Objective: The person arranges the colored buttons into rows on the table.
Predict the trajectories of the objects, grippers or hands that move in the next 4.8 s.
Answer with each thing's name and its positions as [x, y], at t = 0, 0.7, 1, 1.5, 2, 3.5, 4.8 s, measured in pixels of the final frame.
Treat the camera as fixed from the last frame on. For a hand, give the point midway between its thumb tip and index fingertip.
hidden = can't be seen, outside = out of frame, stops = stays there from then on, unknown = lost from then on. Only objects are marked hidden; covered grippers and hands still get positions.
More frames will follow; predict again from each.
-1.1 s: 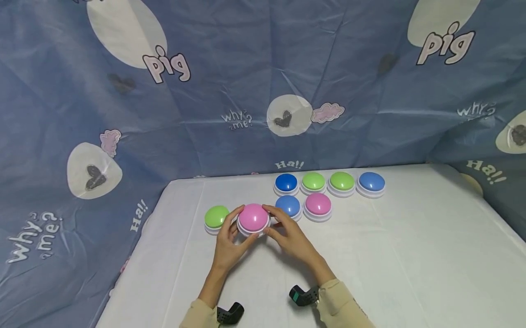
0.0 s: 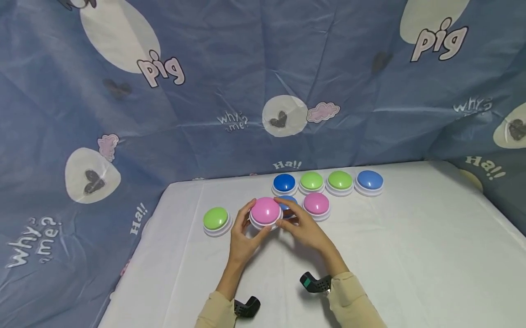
pink button with white base: [265, 213] [281, 205] [289, 201] [298, 199] [309, 197] [348, 202] [350, 205]
left hand: [257, 214] [268, 205] [278, 205] [286, 203] [296, 201] [332, 205] [336, 215]
right hand: [270, 211] [286, 202] [293, 199] [302, 197] [314, 193] [347, 204] [350, 207]

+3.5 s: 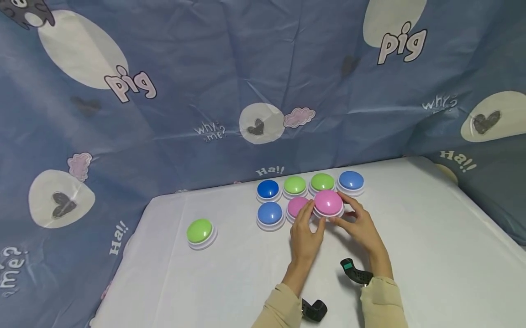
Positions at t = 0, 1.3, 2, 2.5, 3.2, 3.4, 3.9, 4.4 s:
left hand: [313, 208] [318, 218] [317, 219] [317, 219] [316, 218] [313, 216] [282, 213] [224, 214]

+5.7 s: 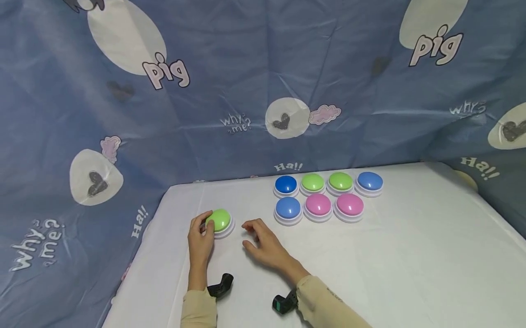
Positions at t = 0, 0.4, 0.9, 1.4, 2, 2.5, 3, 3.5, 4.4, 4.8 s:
green button with white base: [219, 222] [220, 222] [222, 225] [222, 225] [232, 225] [240, 228] [252, 227] [271, 219] [325, 194] [343, 189]
left hand: [207, 217] [207, 216] [212, 219] [217, 223] [223, 223] [232, 226] [243, 226] [262, 218] [314, 193] [332, 189]
right hand: [238, 235] [230, 231] [229, 227] [230, 228] [239, 228] [243, 227] [253, 226] [272, 217] [326, 194] [346, 189]

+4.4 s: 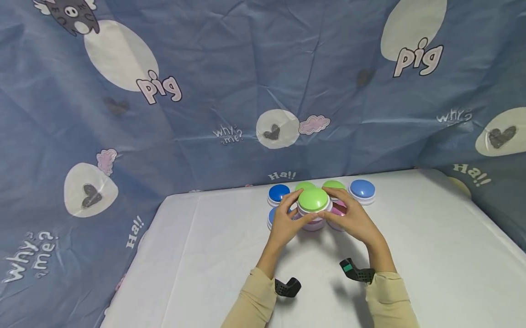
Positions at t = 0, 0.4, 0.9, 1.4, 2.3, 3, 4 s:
green button with white base: [314, 202] [332, 196] [351, 197] [362, 201] [375, 209] [376, 212] [374, 213]
left hand: [303, 201] [321, 196] [340, 197] [350, 201] [365, 208] [368, 211] [339, 209]
right hand: [315, 201] [335, 197] [354, 197] [367, 201] [378, 208] [379, 210] [380, 212]

